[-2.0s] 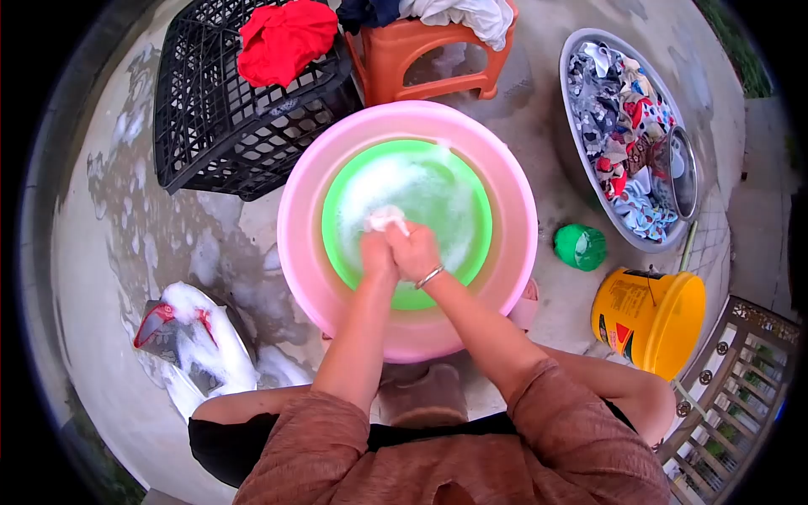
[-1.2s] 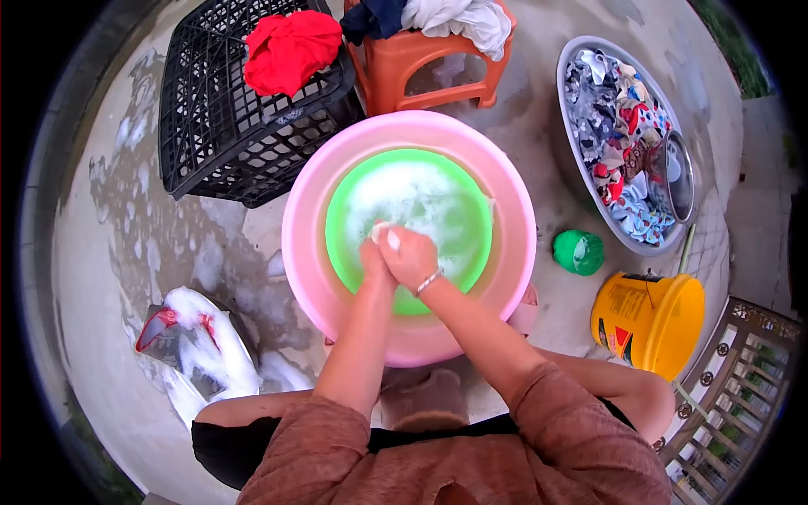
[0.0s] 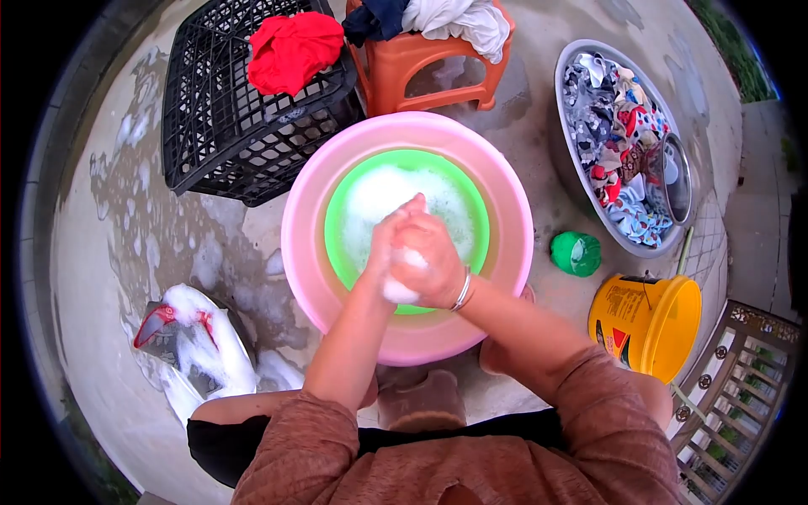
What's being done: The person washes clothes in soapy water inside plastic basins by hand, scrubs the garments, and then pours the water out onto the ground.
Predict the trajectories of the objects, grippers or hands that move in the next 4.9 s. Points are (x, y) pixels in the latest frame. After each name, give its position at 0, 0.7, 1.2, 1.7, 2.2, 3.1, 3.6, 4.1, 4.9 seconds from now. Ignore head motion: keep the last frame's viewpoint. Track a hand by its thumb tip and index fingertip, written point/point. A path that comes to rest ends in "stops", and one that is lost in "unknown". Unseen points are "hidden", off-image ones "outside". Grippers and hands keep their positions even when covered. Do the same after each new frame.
small cream-white garment: (405, 271) (396, 253) (390, 252) (389, 255) (379, 241) (395, 235) (376, 261) (390, 246) (393, 274)
left hand: (401, 208)/(419, 214) (368, 225)/(365, 227) (385, 224)/(397, 224) (367, 229)/(371, 225) (374, 218)/(395, 209) (368, 221)/(366, 219) (375, 242)/(389, 234) (363, 226)/(374, 227) (386, 223)/(410, 218)
right hand: (398, 277)/(395, 268) (417, 238)/(427, 233) (387, 226)/(395, 237) (413, 252)/(422, 244) (390, 259)/(383, 245) (431, 224)/(434, 232) (373, 246)/(386, 244) (409, 251)/(415, 248) (400, 278)/(390, 275)

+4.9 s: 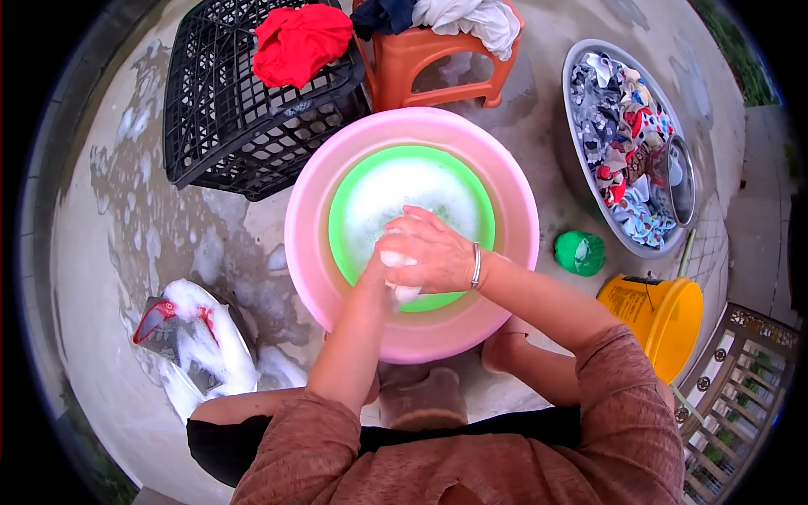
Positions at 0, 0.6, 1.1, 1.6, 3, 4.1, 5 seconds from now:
small cream-white garment: (399, 271) (385, 239) (407, 253) (397, 259) (408, 250) (403, 282) (416, 254)
left hand: (392, 219)/(416, 215) (359, 212)/(364, 220) (398, 230)/(411, 225) (370, 222)/(357, 225) (397, 223)/(409, 222) (407, 208)/(431, 209) (380, 214)/(407, 225)
right hand: (406, 276)/(397, 273) (408, 237)/(424, 238) (394, 222)/(407, 227) (418, 238)/(428, 235) (401, 217)/(410, 227) (411, 292)/(405, 282) (422, 254)/(428, 241)

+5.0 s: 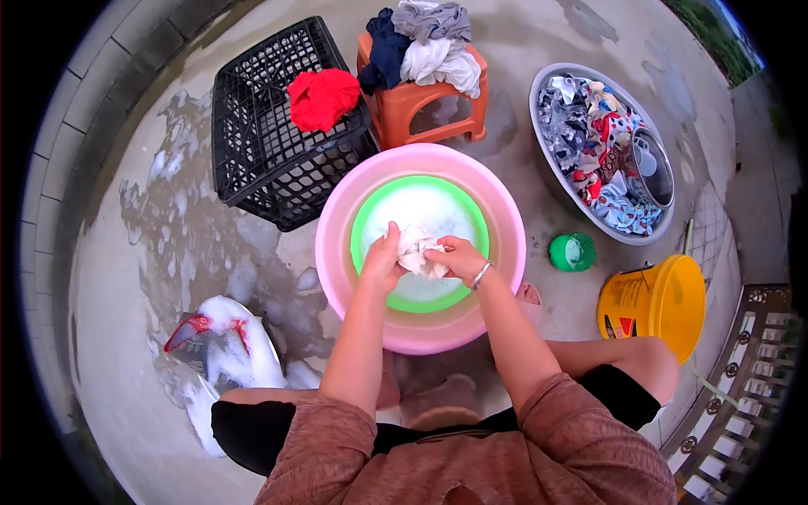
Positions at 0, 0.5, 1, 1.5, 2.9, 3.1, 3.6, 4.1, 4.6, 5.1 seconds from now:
small cream-white garment: (420, 254) (422, 228) (422, 247) (413, 266) (403, 259) (415, 250) (395, 261) (397, 270) (253, 143) (245, 116)
left hand: (390, 222)/(412, 232) (369, 209)/(368, 222) (392, 260)/(381, 251) (394, 247)/(406, 251) (399, 237)/(415, 240) (400, 244)/(405, 248) (384, 242)/(404, 234) (385, 243)/(401, 237) (227, 131)/(238, 116) (297, 146)/(322, 156)
right hand: (425, 252)/(430, 245) (476, 216)/(471, 202) (458, 246)/(456, 237) (423, 247)/(427, 247) (398, 235)/(409, 244) (420, 248)/(429, 238) (398, 244)/(396, 230) (385, 267)/(390, 257) (406, 224)/(406, 225) (425, 257)/(430, 253)

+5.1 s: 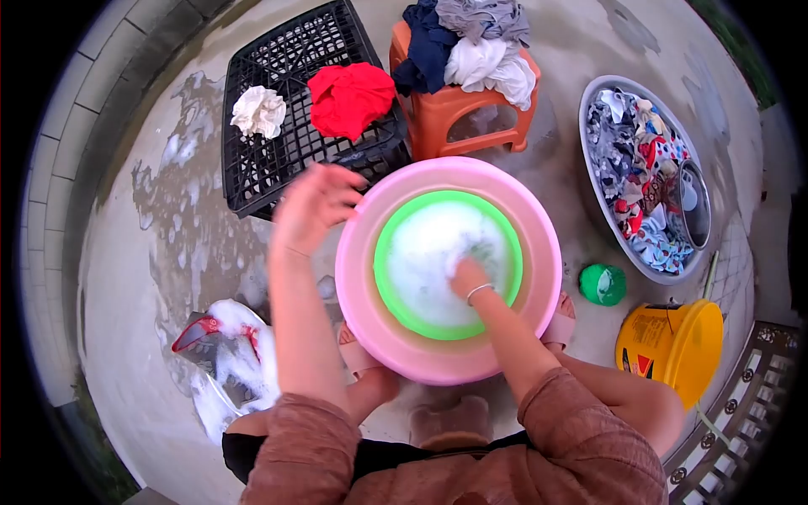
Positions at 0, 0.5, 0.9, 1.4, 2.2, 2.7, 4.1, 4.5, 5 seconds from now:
small cream-white garment: (259, 111) (259, 111) (259, 111) (259, 111) (259, 111) (259, 111) (349, 218) (241, 291) (268, 466)
red garment: (350, 98) (357, 92) (422, 212) (349, 249) (358, 292) (439, 319) (419, 330) (419, 330) (442, 304)
green plastic basin: (448, 265) (448, 265) (448, 265) (444, 269) (477, 230) (476, 161) (316, 223) (228, 311) (271, 478)
left hand: (318, 164)/(348, 177) (354, 107)/(338, 87) (411, 228)/(406, 209) (322, 271)/(327, 229) (336, 294)/(346, 258) (416, 304)/(416, 293) (217, 219)/(215, 202) (222, 380)/(221, 368) (290, 493)/(291, 486)
right hand: (452, 277)/(458, 272) (441, 281)/(442, 282) (472, 234)/(463, 237) (506, 262)/(509, 248) (526, 263)/(523, 262) (591, 221)/(594, 201) (416, 234)/(417, 206) (364, 259)/(366, 257) (449, 301)/(453, 285)

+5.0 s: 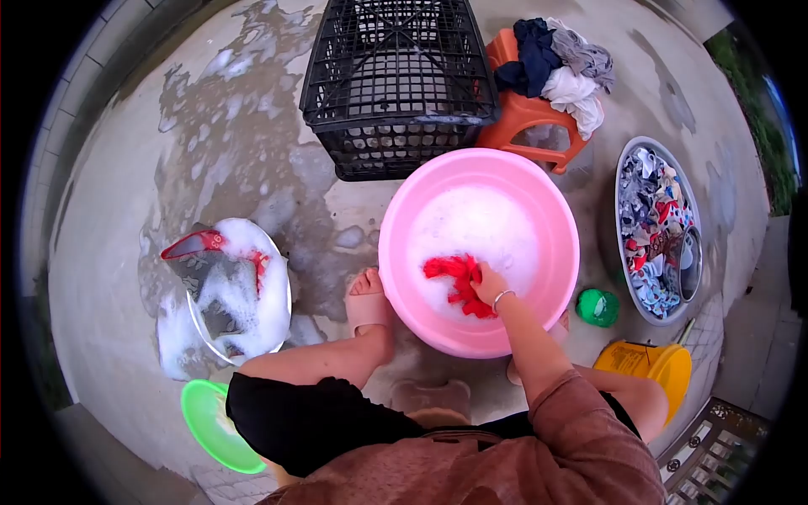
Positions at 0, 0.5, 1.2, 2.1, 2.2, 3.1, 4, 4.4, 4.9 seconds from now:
small cream-white garment: (225, 412) (227, 411) (277, 144) (302, 156) stops
red garment: (462, 283) (466, 278) (471, 282) (480, 265) (480, 256) (464, 268) (464, 260) (475, 250) (490, 275)
green plastic basin: (225, 425) (227, 420) (263, 143) (292, 160) stops
left hand: (242, 446)/(244, 439) (244, 441)/(245, 435) (251, 187)/(251, 184) (463, 212)/(445, 232) (469, 227)/(455, 253) (452, 247)/(456, 256) (439, 241)/(433, 236) (489, 233)/(493, 231) (494, 241)/(501, 245)
right hand: (472, 281)/(478, 268) (483, 279)/(486, 276) (493, 267)/(503, 267) (500, 252)/(506, 246) (477, 246)/(474, 243) (484, 262)/(489, 259) (471, 265)/(476, 262) (486, 247)/(488, 237) (486, 296)/(488, 287)

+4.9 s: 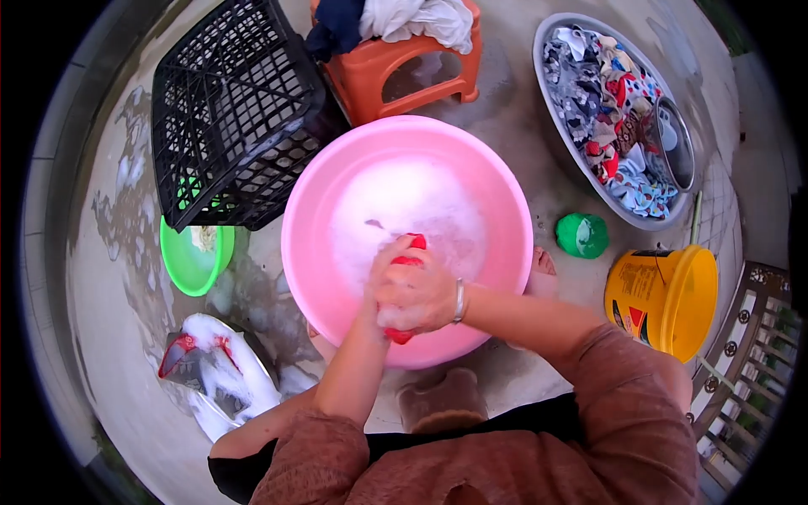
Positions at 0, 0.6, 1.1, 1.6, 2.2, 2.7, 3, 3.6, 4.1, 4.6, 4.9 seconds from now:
red garment: (404, 284) (402, 249) (388, 255) (396, 264) (389, 245) (381, 256) (373, 270) (391, 271) (391, 236) (369, 252) (409, 252)
left hand: (397, 239)/(409, 238) (364, 252)/(363, 245) (385, 245)/(395, 242) (353, 252)/(354, 252) (370, 242)/(382, 234) (356, 249)/(361, 246) (363, 246)/(377, 223) (393, 231)/(411, 247) (359, 248)/(347, 240) (369, 245)/(381, 240) (367, 247)/(376, 248)
right hand: (396, 322)/(387, 318) (429, 242)/(432, 238) (370, 263)/(381, 267) (435, 248)/(435, 234) (372, 260)/(382, 269) (389, 295)/(387, 289) (367, 295)/(371, 281) (373, 289)/(379, 279) (429, 252)/(437, 244) (363, 270)/(379, 271) (433, 213)/(443, 219)

